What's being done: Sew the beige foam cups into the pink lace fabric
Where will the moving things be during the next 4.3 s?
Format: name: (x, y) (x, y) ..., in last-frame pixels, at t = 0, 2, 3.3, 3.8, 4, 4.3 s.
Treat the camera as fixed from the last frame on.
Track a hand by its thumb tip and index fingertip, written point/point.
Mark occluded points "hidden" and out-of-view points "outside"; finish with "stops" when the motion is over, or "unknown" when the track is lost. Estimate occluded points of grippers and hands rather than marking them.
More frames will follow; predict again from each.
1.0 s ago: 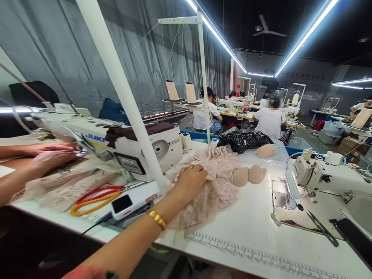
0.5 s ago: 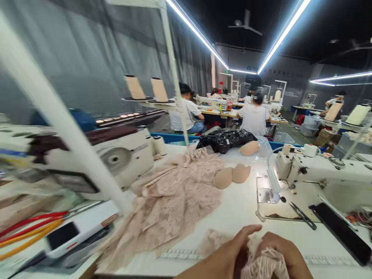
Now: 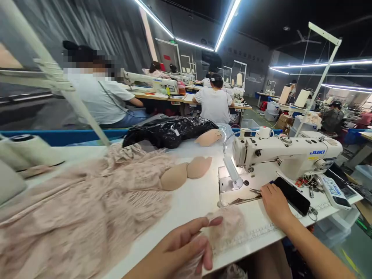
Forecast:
pink lace piece: (228, 226) (226, 228) (211, 239) (214, 221) (215, 219) (218, 219)
pink lace piece: (191, 266) (233, 278) stops
beige foam cup: (199, 167) (199, 167) (199, 167) (201, 167) (204, 183) (211, 216)
black thread snips: (260, 192) (249, 200) (269, 193) stops
left hand: (208, 233)/(219, 222) (196, 261)/(210, 230) (207, 206)/(189, 230) (203, 170)/(201, 166) unknown
right hand: (263, 193)/(259, 196) (256, 201)/(253, 195) (233, 206)/(231, 215) (229, 190)/(233, 197) (235, 187)/(235, 194) (245, 192)/(241, 195)

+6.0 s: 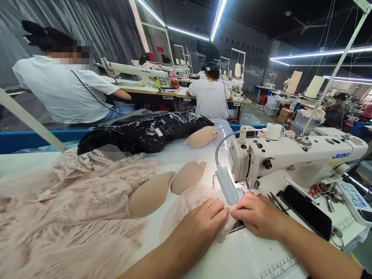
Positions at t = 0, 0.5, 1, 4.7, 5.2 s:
pink lace piece: (189, 208) (186, 207) (182, 196) (235, 241) (251, 247)
beige foam cup: (203, 208) (204, 206) (201, 193) (233, 243) (243, 232)
left hand: (212, 218)/(218, 231) (223, 215)/(230, 221) (229, 203)/(233, 210) outside/(236, 265) (226, 234)/(234, 226)
right hand: (244, 213)/(233, 219) (243, 214)/(232, 220) (244, 211)/(236, 216) (238, 224)/(239, 231) (245, 209)/(241, 217)

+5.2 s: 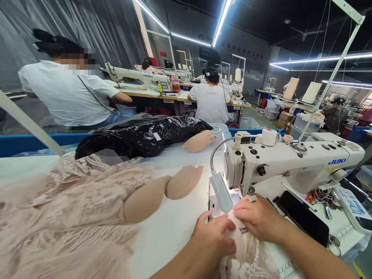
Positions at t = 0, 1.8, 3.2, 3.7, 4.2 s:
pink lace piece: (247, 256) (237, 236) (222, 217) (237, 210) (232, 218)
beige foam cup: (238, 240) (232, 221) (222, 217) (225, 225) (227, 218)
left hand: (222, 242)/(231, 233) (203, 232)/(214, 233) (221, 260)/(221, 228) (206, 231)/(215, 236) (204, 225)/(222, 222)
right hand: (242, 216)/(238, 224) (250, 211)/(240, 212) (246, 205)/(246, 213) (246, 219)/(250, 227) (242, 213)/(238, 211)

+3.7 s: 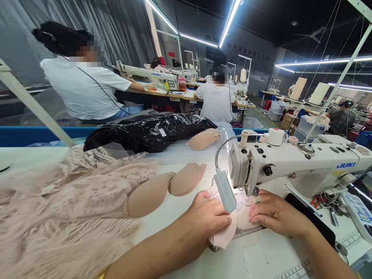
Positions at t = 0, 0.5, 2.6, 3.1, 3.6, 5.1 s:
pink lace piece: (239, 211) (234, 218) (235, 220) (216, 200) (228, 217) (210, 183)
beige foam cup: (227, 225) (229, 218) (231, 217) (223, 205) (224, 206) (217, 183)
left hand: (207, 231)/(216, 236) (206, 224)/(224, 221) (217, 222)/(222, 223) (227, 233)/(221, 241) unknown
right hand: (249, 221)/(252, 229) (244, 214)/(240, 212) (251, 205)/(246, 212) (244, 223)/(241, 231) (245, 213)/(240, 218) (196, 257)/(204, 249)

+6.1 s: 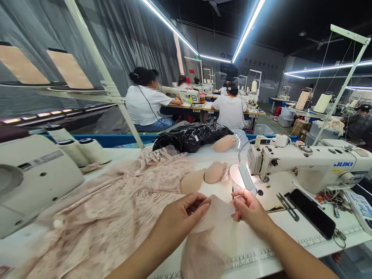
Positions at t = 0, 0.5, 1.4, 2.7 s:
pink lace piece: (210, 240) (209, 264) (217, 197) (212, 204)
beige foam cup: (201, 221) (210, 236) (226, 205) (226, 206)
left hand: (211, 203)/(209, 207) (229, 241)/(239, 215) (223, 214)/(227, 221) (239, 207)/(248, 206)
right hand: (231, 201)/(232, 197) (235, 229)/(222, 210) (248, 206)/(240, 214) (254, 206)/(246, 209)

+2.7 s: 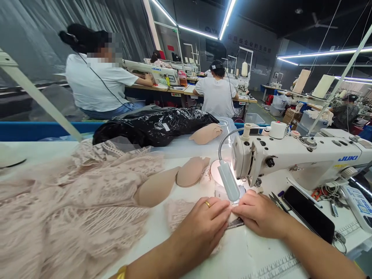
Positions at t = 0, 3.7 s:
pink lace piece: (186, 217) (208, 265)
beige foam cup: (206, 217) (222, 277)
left hand: (224, 218)/(235, 215) (213, 239)/(215, 230)
right hand: (242, 212)/(233, 216) (244, 251)/(249, 214)

